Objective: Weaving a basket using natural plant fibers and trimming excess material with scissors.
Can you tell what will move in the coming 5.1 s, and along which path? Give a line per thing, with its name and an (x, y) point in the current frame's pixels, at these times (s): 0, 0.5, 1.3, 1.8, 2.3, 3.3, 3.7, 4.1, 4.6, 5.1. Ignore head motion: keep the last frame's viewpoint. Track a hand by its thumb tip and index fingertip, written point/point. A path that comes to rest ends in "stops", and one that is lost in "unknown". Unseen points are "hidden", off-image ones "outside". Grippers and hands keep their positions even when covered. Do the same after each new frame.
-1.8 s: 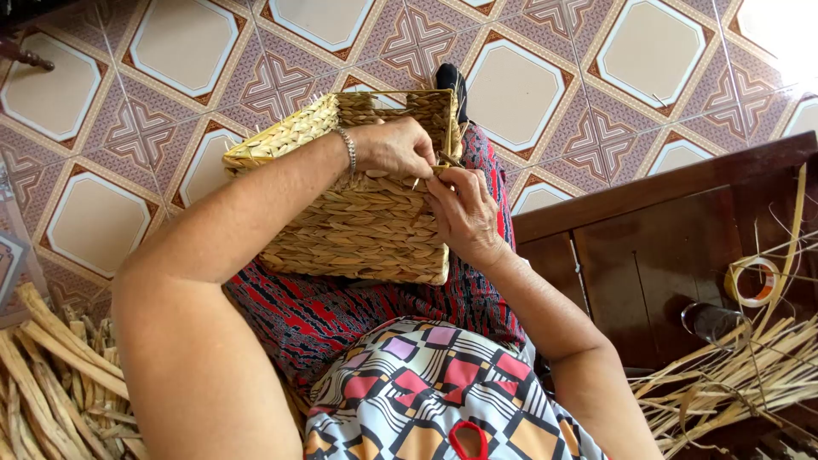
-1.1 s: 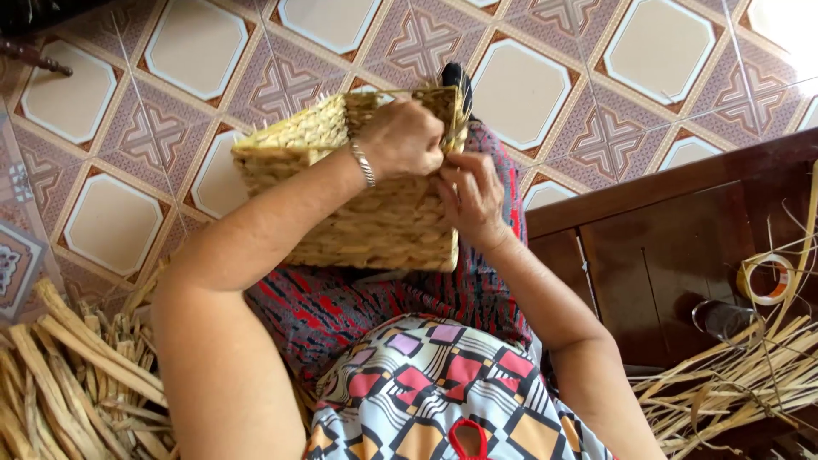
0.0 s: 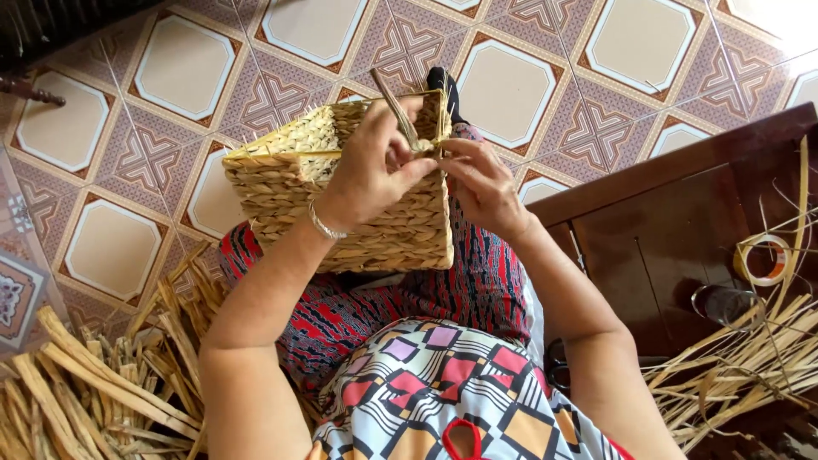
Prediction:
woven rectangular basket: (345, 189) (346, 192) (349, 195) (357, 192) (356, 190) (364, 194) (372, 195) (388, 192) stops
dried fiber weaving strand: (401, 118) (375, 153) (439, 207) (435, 224) (438, 217) (394, 129) (417, 151) (433, 150) (425, 159) (432, 158)
left hand: (436, 160)/(424, 108) (428, 149)/(422, 146) (428, 141)/(421, 145) (419, 150)/(404, 126) (410, 163)/(398, 164) (428, 148)/(427, 146) (414, 147)/(406, 131) (422, 154)/(406, 157) (409, 160)/(402, 152) (417, 169)/(421, 160)
right hand: (460, 172)/(440, 161) (446, 156)/(445, 152) (442, 147)/(437, 138) (433, 155)/(431, 146) (440, 127)/(446, 131) (440, 149)/(438, 140) (442, 162)/(441, 151) (460, 142)/(462, 139) (446, 158)/(448, 154) (448, 159)/(450, 153)

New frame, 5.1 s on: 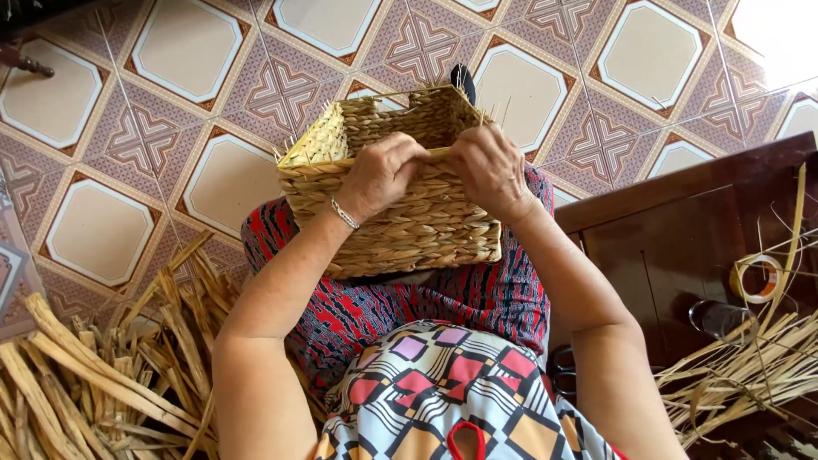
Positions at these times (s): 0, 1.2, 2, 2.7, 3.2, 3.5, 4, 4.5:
dried fiber weaving strand: (437, 153) (403, 182) (428, 147) (439, 158) (410, 140) (427, 120) (446, 132) (442, 150)
left hand: (421, 164)/(426, 155) (430, 150)/(436, 146) (394, 148)/(389, 156) (396, 125)/(403, 137) (411, 130)/(414, 122) (426, 121)/(428, 95) (442, 130)/(446, 126) (434, 147)/(441, 149)
right hand: (454, 156)/(456, 149) (447, 175)/(438, 150) (452, 162)/(446, 130) (480, 181)/(477, 170) (450, 182)/(440, 153) (449, 182)/(439, 153) (450, 185)/(442, 155) (449, 188)/(442, 159)

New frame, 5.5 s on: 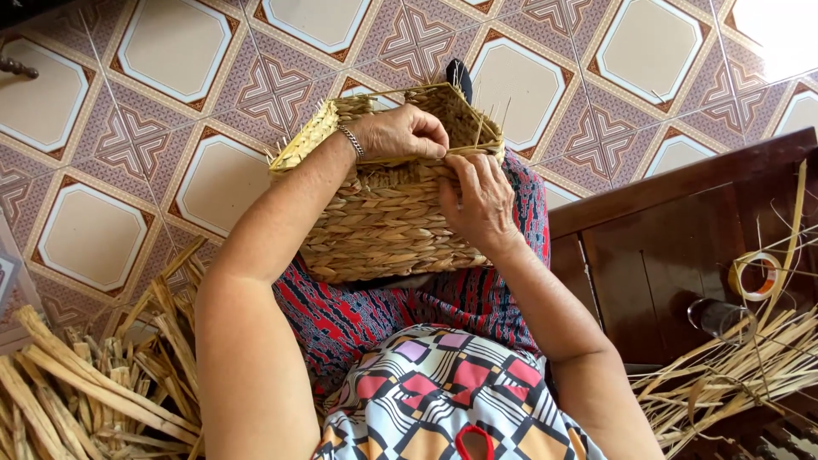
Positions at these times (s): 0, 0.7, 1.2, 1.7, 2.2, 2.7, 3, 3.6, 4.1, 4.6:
woven rectangular basket: (383, 192) (397, 193) (394, 201) (379, 206) (373, 202) (404, 189) stops
dried fiber weaving strand: (450, 152) hidden hidden hidden hidden hidden (469, 139) (476, 155) (477, 150) (482, 150)
left hand: (443, 155)/(443, 154) (444, 161)/(451, 164) (403, 152)/(405, 133) (377, 148)/(378, 128) (366, 140)/(367, 132) (418, 137)/(428, 131) (445, 141)/(446, 134) (462, 158)/(454, 148) (456, 159)/(456, 152) (463, 156)/(459, 150)
right hand: (447, 179)/(451, 157) (450, 172)/(462, 161) (419, 160)/(436, 161) (383, 161)/(391, 149) (395, 124)/(391, 121) (500, 133)/(495, 134) (492, 152)/(501, 145) (475, 173)/(478, 177) (476, 166)/(484, 164) (479, 158)/(500, 157)

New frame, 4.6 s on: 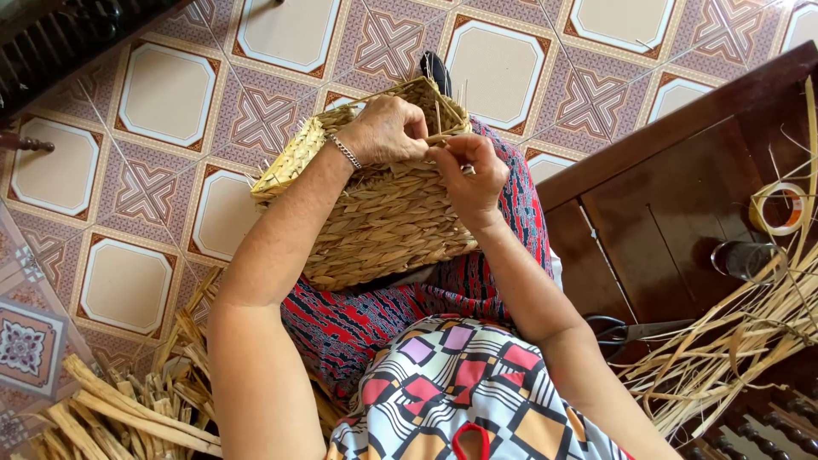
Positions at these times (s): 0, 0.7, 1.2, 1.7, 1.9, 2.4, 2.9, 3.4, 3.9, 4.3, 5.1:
woven rectangular basket: (371, 192) (368, 198) (366, 201) (363, 201) (368, 205) (364, 200) (363, 202) (363, 225) (334, 216) (334, 222) (366, 180)
black-handled scissors: (629, 332) (629, 332) (629, 332) (629, 332) (629, 332) (629, 332) (629, 332) (629, 332) (629, 332) (621, 293) (642, 323)
left hand: (421, 150)/(418, 145) (425, 159)/(421, 151) (418, 155)/(420, 149) (421, 158)/(419, 157) (421, 151)/(425, 158) (434, 149)/(435, 149) (412, 156)/(413, 155) (363, 154)/(368, 153) (320, 150)/(318, 153) (320, 150)/(318, 154) (385, 117)/(385, 112)
right hand: (435, 150)/(454, 145) (438, 158)/(449, 148) (430, 167)/(427, 151) (435, 172)/(432, 157) (439, 176)/(432, 161) (434, 169)/(448, 161) (436, 165)/(431, 147) (435, 189)/(436, 169) (595, 279)/(599, 286) (553, 302)/(565, 300) (605, 328)/(618, 314)

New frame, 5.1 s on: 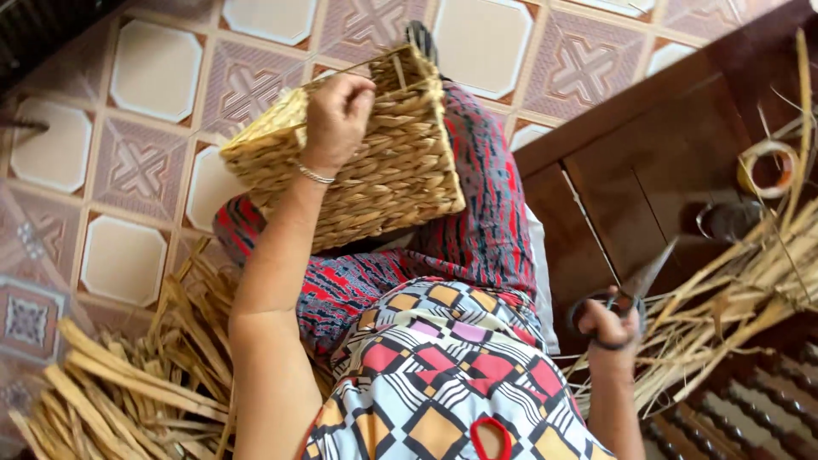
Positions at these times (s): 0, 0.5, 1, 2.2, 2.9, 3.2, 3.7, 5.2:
woven rectangular basket: (351, 156) (327, 159) (322, 159) (267, 113) (228, 49) (232, 61) (285, 113) (224, 88)
black-handled scissors: (629, 294) (399, 116) (321, 82) (436, 25) (386, 29) outside (268, 115) (268, 54)
left hand: (369, 89)/(368, 84) (375, 104)/(368, 109) (370, 105)/(361, 109) (371, 157)/(350, 115) (72, 62)/(44, 49) (48, 57)/(43, 56) (148, 78)/(142, 77) (203, 113)/(179, 89)
right hand: (593, 302)/(606, 289) (474, 154)/(484, 97) (436, 147)/(440, 91) (442, 59)/(458, 44) (411, 58)/(411, 61) (447, 73)/(441, 69) (408, 207)/(409, 170) (367, 97)/(359, 86)

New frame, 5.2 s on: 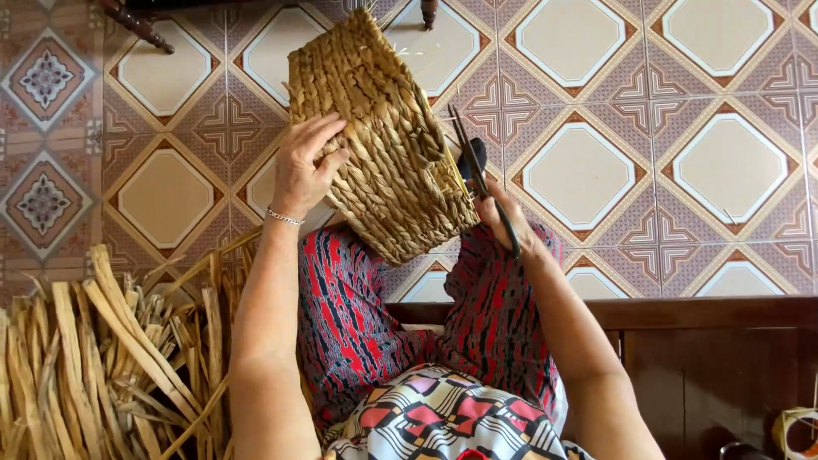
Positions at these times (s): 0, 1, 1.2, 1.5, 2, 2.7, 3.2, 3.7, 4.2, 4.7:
woven rectangular basket: (377, 141) (375, 141) (385, 144) (394, 156) (401, 162) (406, 162) (405, 161) (405, 158) stops
black-handled scissors: (479, 176) (495, 173) (498, 199) (508, 201) (515, 215) (535, 254) (511, 213) (516, 208) (500, 193) (507, 172)
left hand: (349, 151)/(343, 126) (349, 166)/(344, 144) (376, 191)/(371, 162) (398, 215)/(395, 192) (423, 245)/(424, 224) (423, 250)/(425, 230) (420, 254)/(427, 235) (419, 254)/(424, 233) (419, 258)/(424, 235) (411, 214)/(399, 193)
right hand: (483, 198)/(474, 182) (493, 195)/(488, 181) (515, 231)/(495, 206) (526, 220)/(507, 216) (521, 226)/(515, 241) (546, 262)/(531, 265) (516, 223)/(509, 236) (518, 218)/(511, 232) (501, 205)/(497, 219) (507, 178)/(503, 197)

